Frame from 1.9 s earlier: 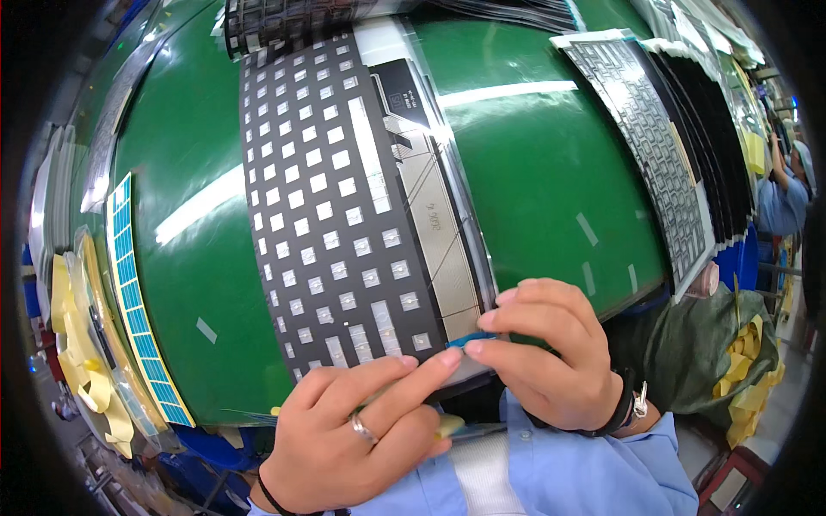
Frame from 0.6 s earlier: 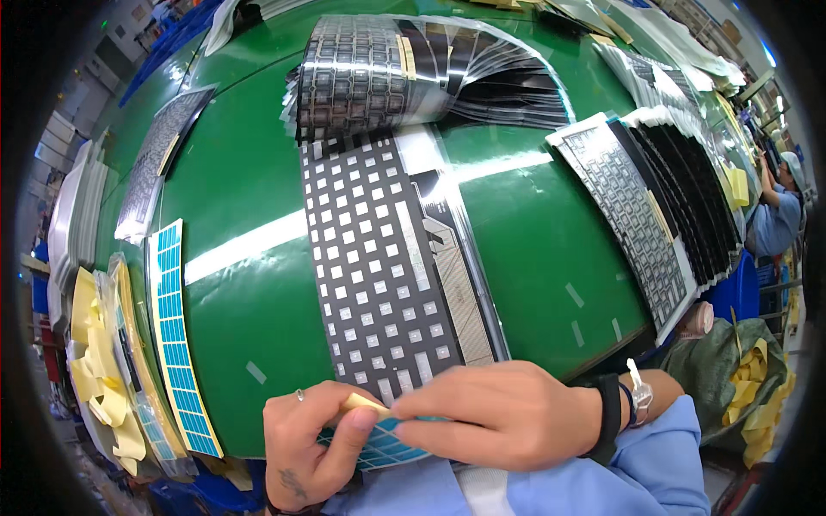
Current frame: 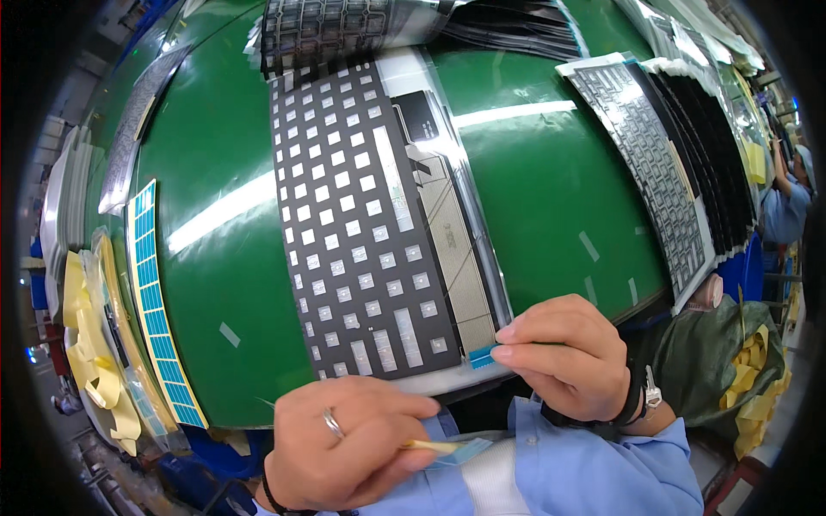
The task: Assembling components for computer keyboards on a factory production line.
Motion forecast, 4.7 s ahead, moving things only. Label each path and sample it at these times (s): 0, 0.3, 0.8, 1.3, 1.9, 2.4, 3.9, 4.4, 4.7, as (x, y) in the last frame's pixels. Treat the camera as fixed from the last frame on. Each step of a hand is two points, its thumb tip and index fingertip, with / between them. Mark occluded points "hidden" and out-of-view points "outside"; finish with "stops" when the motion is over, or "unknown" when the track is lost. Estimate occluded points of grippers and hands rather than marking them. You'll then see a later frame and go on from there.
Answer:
yellow backing sheet of blue stickers: (445, 449) (447, 435) (450, 431) (449, 426) (455, 443) (453, 435) (366, 410) (369, 447) (402, 426)
black keyboard membrane sheet: (368, 222) (368, 222) (368, 222) (368, 222) (369, 222) (366, 220) outside outside outside
small blue sticker: (483, 357) (473, 355) (472, 355) (479, 350) (473, 353) (460, 350) hidden hidden hidden
left hand: (432, 437)/(409, 430) (457, 435)/(410, 434) (457, 438)/(412, 437) (451, 429)/(413, 421) (462, 455)/(422, 444) (453, 423)/(415, 424) (343, 388)/(338, 385) (351, 406)/(348, 399) (399, 390)/(383, 393)
right hand: (513, 363)/(502, 349) (503, 357)/(490, 352) (506, 362)/(491, 348) (502, 362)/(486, 331) (497, 362)/(508, 344) (485, 360)/(491, 352) outside (447, 449)/(408, 444) (487, 447)/(459, 437)

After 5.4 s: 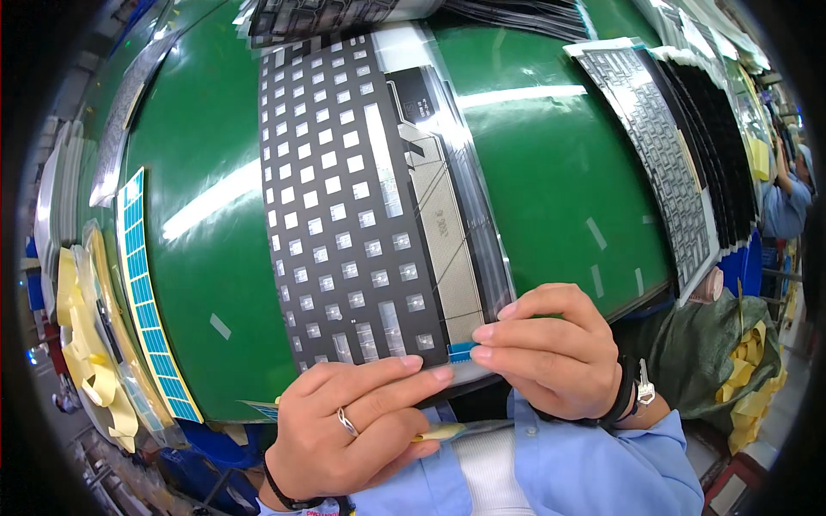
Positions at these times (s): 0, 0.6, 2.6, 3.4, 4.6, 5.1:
yellow backing sheet of blue stickers: (441, 432) (446, 425) (416, 437) (443, 431) (444, 423) (282, 435)
small blue sticker: hidden hidden (484, 353) (466, 355) (478, 347) (461, 349)
left hand: (442, 431)/(402, 433) (451, 432)/(403, 429) (409, 412)/(380, 413) (443, 436)/(402, 434) (441, 427)/(400, 423) (445, 417)/(426, 423)
right hand: (498, 361)/(486, 349) (502, 362)/(489, 348) (515, 375)/(501, 362) (500, 364)/(488, 352) (499, 355)/(506, 331) (480, 360)/(493, 354)

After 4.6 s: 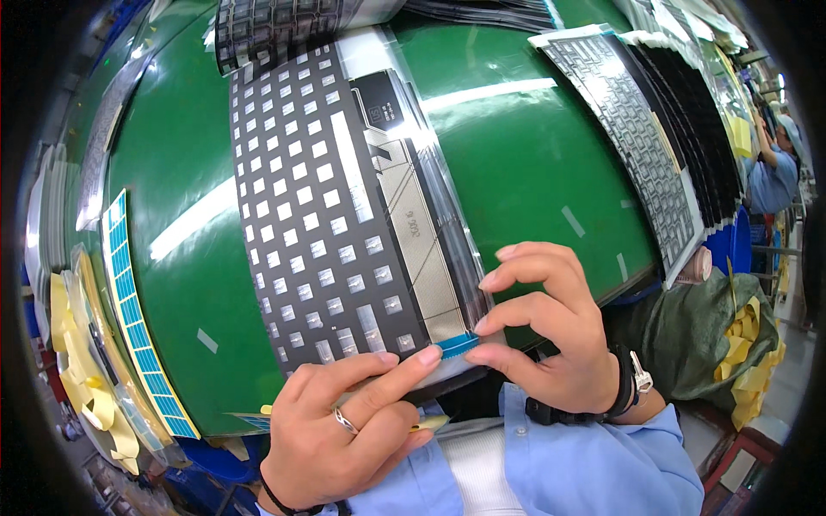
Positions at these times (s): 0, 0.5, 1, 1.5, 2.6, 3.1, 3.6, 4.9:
yellow backing sheet of blue stickers: (430, 423) (270, 443) (269, 428) outside (386, 493) (347, 455) (337, 458) (427, 431)
black keyboard membrane sheet: (333, 213) (333, 213) (333, 213) (321, 222) outside outside (286, 26) (286, 26)
small blue sticker: (457, 344) (439, 347) (457, 341) hidden hidden hidden hidden hidden
left hand: (427, 427)/(386, 426) (429, 417)/(410, 424) (431, 425)/(402, 429) outside/(343, 502) (374, 501)/(362, 477) (329, 442)/(329, 424) (295, 420)/(298, 408) (422, 430)/(385, 435)
right hand: (479, 351)/(483, 327) (460, 357)/(471, 351) (515, 312)/(513, 284) (460, 276)/(438, 238) unknown

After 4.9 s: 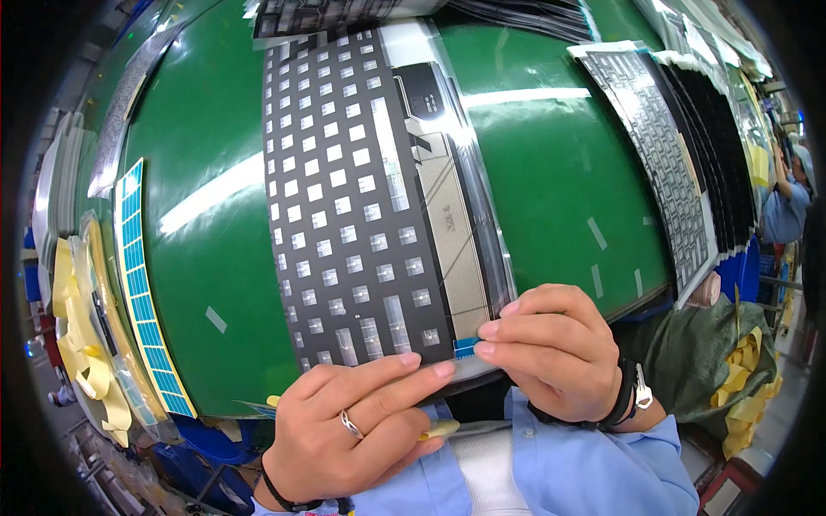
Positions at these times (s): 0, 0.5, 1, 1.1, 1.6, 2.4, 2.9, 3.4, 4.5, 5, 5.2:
yellow backing sheet of blue stickers: (439, 430) (442, 418) (414, 493) (375, 481) (319, 421) (341, 428) (341, 436) (383, 478) (417, 455) (438, 447) (452, 431)
black keyboard membrane sheet: (361, 200) (361, 200) (351, 202) (336, 225) outside outside stops
small blue sticker: (466, 347) (482, 340) (467, 340) hidden hidden hidden hidden hidden hidden hidden hidden
left hand: (433, 428)/(396, 431) (443, 422)/(404, 419) (399, 513)/(387, 488) outside/(382, 510) (252, 370)/(258, 346) (280, 405)/(277, 383) (302, 434)/(294, 398) (405, 458)/(377, 435) (435, 454)/(414, 423) (443, 451)/(407, 431) (456, 454)/(415, 435)
right hand: (501, 357)/(489, 342) (512, 352)/(499, 323) (489, 347)/(483, 312) (531, 200)/(488, 153) (404, 45)/outside (365, 416)/(372, 397) (380, 415)/(365, 403) (439, 475)/(388, 481) (475, 436)/(445, 426) (510, 352)/(503, 340) (504, 351)/(492, 340)

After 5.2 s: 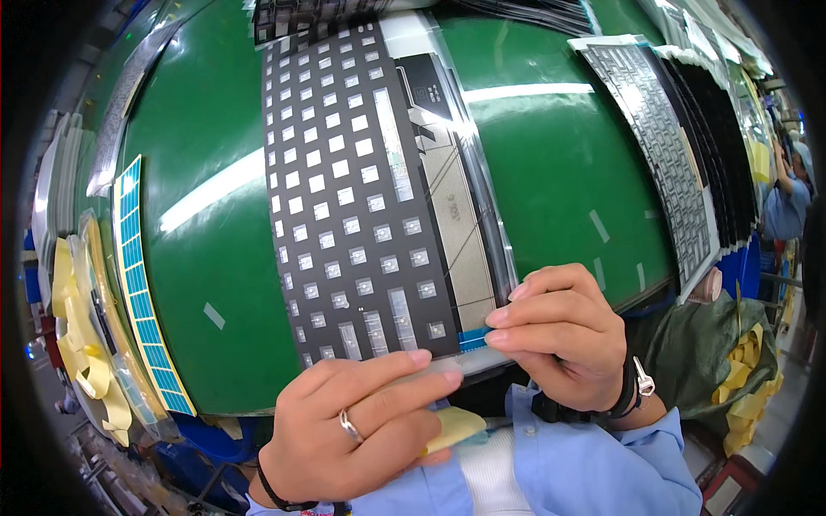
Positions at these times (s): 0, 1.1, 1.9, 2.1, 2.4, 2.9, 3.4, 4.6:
yellow backing sheet of blue stickers: (452, 428) (451, 419) (345, 415) (357, 419) (393, 441) (448, 430) (447, 425) (448, 412)
black keyboard membrane sheet: (364, 191) (364, 191) outside outside stops
left hand: (457, 452)/(414, 433) (451, 425)/(408, 417) (294, 389)/(304, 380) (330, 369)/(329, 370) (393, 396)/(383, 403) (449, 441)/(407, 430) (449, 437)/(404, 426) (438, 421)/(405, 422)
right hand: (504, 346)/(492, 335) (537, 333)/(520, 325) outside (412, 414)/(388, 394) (463, 440)/(432, 433) (501, 351)/(491, 341) (500, 353)/(490, 342) (508, 343)/(515, 331)

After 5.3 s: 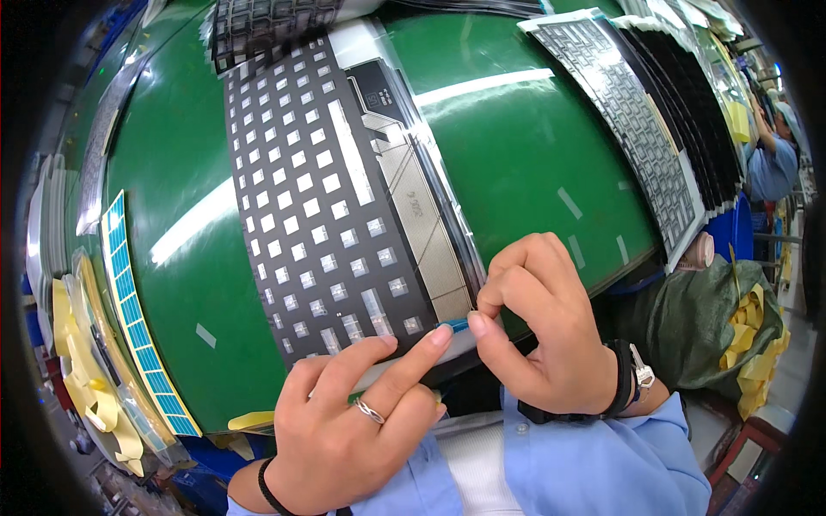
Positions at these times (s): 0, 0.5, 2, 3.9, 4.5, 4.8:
yellow backing sheet of blue stickers: (426, 402) (421, 411) (428, 440) (390, 498) (332, 442) (379, 412)
black keyboard membrane sheet: hidden hidden (328, 198) (272, 41) outside outside
left hand: (425, 406)/(398, 412) (407, 410)/(380, 411) (405, 433)/(382, 424) (385, 507)/(362, 494) (297, 401)/(302, 398) (363, 395)/(343, 395)
right hand: (486, 320)/(494, 312) (490, 325)/(468, 290) (499, 350)/(491, 340) outside (432, 451)/(397, 439) (485, 439)/(461, 427)

